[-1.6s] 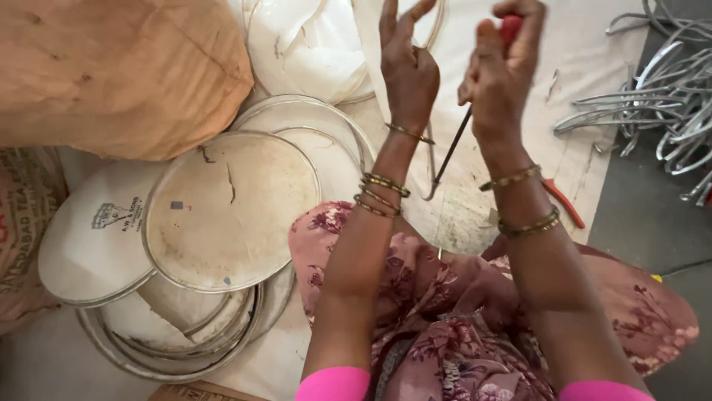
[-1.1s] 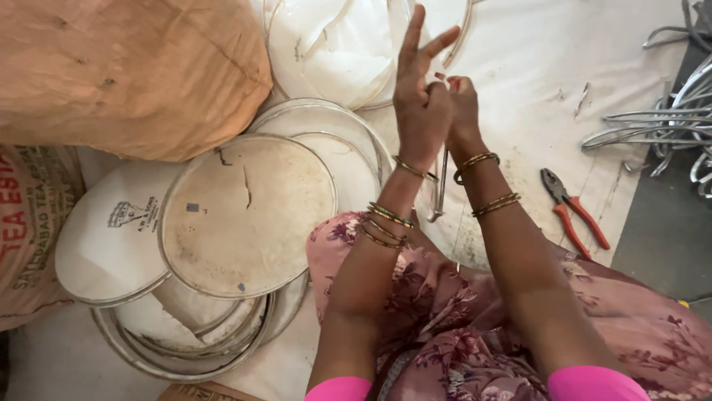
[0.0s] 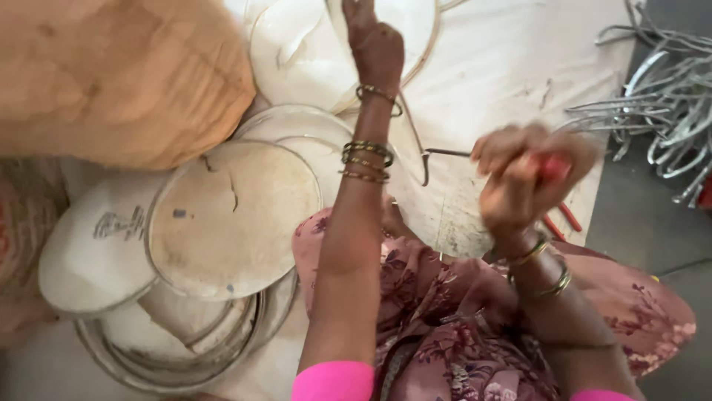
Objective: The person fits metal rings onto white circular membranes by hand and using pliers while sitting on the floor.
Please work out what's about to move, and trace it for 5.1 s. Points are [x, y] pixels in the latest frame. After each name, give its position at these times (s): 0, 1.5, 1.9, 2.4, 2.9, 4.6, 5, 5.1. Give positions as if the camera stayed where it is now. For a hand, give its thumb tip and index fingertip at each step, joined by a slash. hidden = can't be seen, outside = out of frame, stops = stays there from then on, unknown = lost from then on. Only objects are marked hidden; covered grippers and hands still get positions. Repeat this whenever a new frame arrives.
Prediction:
red-handled pliers: [558, 216] [543, 181] [474, 221] [444, 224] [438, 228] [427, 217] [428, 216] [430, 212]
metal ring strip: [409, 123] [404, 126] [400, 128] [401, 131] [411, 135] [409, 146] [411, 159] [413, 153]
left hand: [374, 30]/outside [373, 33]/outside [368, 29]/[367, 0] [372, 33]/outside [387, 38]/[386, 41] unknown
right hand: [531, 148]/[543, 140] [536, 188]/[530, 186] [468, 245]/[476, 227] [452, 262]/[441, 253] [459, 277]/[444, 250] [431, 239]/[399, 222] stops

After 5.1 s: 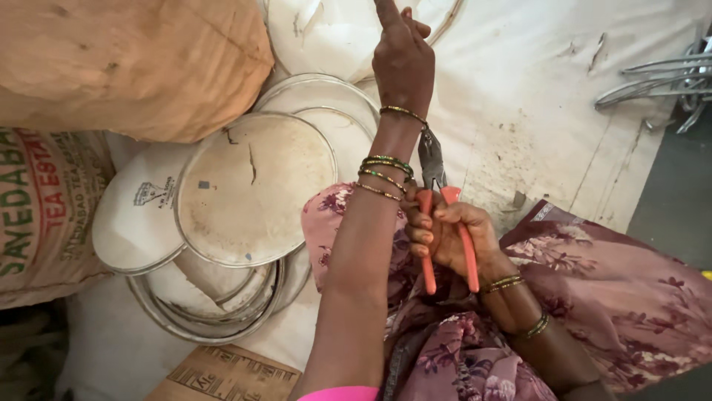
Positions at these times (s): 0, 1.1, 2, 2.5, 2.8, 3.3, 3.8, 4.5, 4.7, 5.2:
red-handled pliers: [437, 193] [410, 236] [414, 208] [422, 249] [415, 255] [405, 216] [409, 212] [433, 240] [421, 236] [404, 208]
white circular membrane with teal print: hidden [380, 54] [395, 79] [369, 52] [355, 51] [372, 57] [385, 53] [371, 41] [366, 55] [360, 61]
metal ring strip: [425, 128] [377, 126] [396, 143] [390, 159] [385, 166] [388, 179] [393, 180] [410, 175] [391, 189] [382, 195]
left hand: [407, 19]/outside outside [363, 33]/[352, 23] outside [318, 64]/[320, 59] [340, 78]/[354, 73] [364, 22]/[356, 19] outside [323, 43]/[331, 21] [304, 49]/[319, 29]
right hand: [444, 216]/[411, 199] [411, 268]/[387, 249] [412, 224]/[396, 212] [424, 282]/[410, 273] [417, 283]/[392, 261] [405, 236]/[378, 222] [406, 229]/[399, 225] [424, 267]/[413, 255] [419, 263]/[416, 254] [409, 232]/[412, 214]

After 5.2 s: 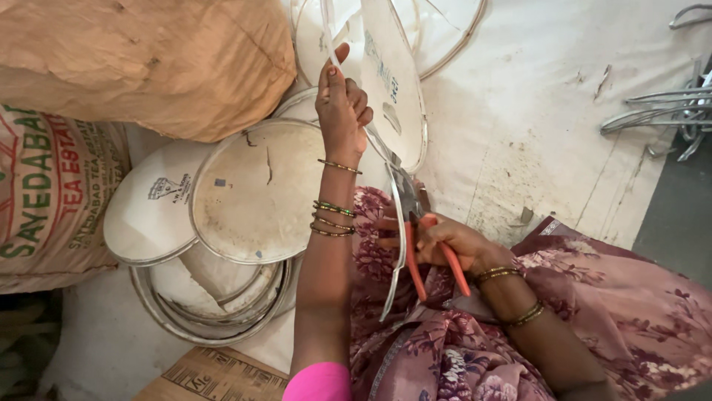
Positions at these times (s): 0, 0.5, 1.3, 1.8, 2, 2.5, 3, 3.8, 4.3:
red-handled pliers: [417, 221] [411, 210] [426, 238] [415, 223] [404, 206] [414, 198] [475, 203] [439, 205] [360, 237]
white circular membrane with teal print: [384, 78] [395, 75] [371, 57] [371, 60] [375, 66] [473, 62] [556, 58] [458, 16] [329, 29]
metal ring strip: [397, 206] [408, 205] [400, 195] [395, 208] [401, 206] [385, 174] [460, 171] [407, 168] [321, 222]
left hand: [333, 64]/[347, 46] [364, 71]/[356, 55] outside [320, 66]/[336, 50] [328, 70]/[345, 51] [378, 57]/[384, 57] [452, 34]/[461, 43] outside outside
right hand: [421, 244]/[425, 226] [406, 212]/[396, 209] [419, 256]/[408, 250] [409, 250]/[389, 219] [402, 221]/[385, 203] [399, 197]/[405, 208] [458, 215]/[456, 212] [426, 224]/[418, 220] [350, 255]/[341, 246]

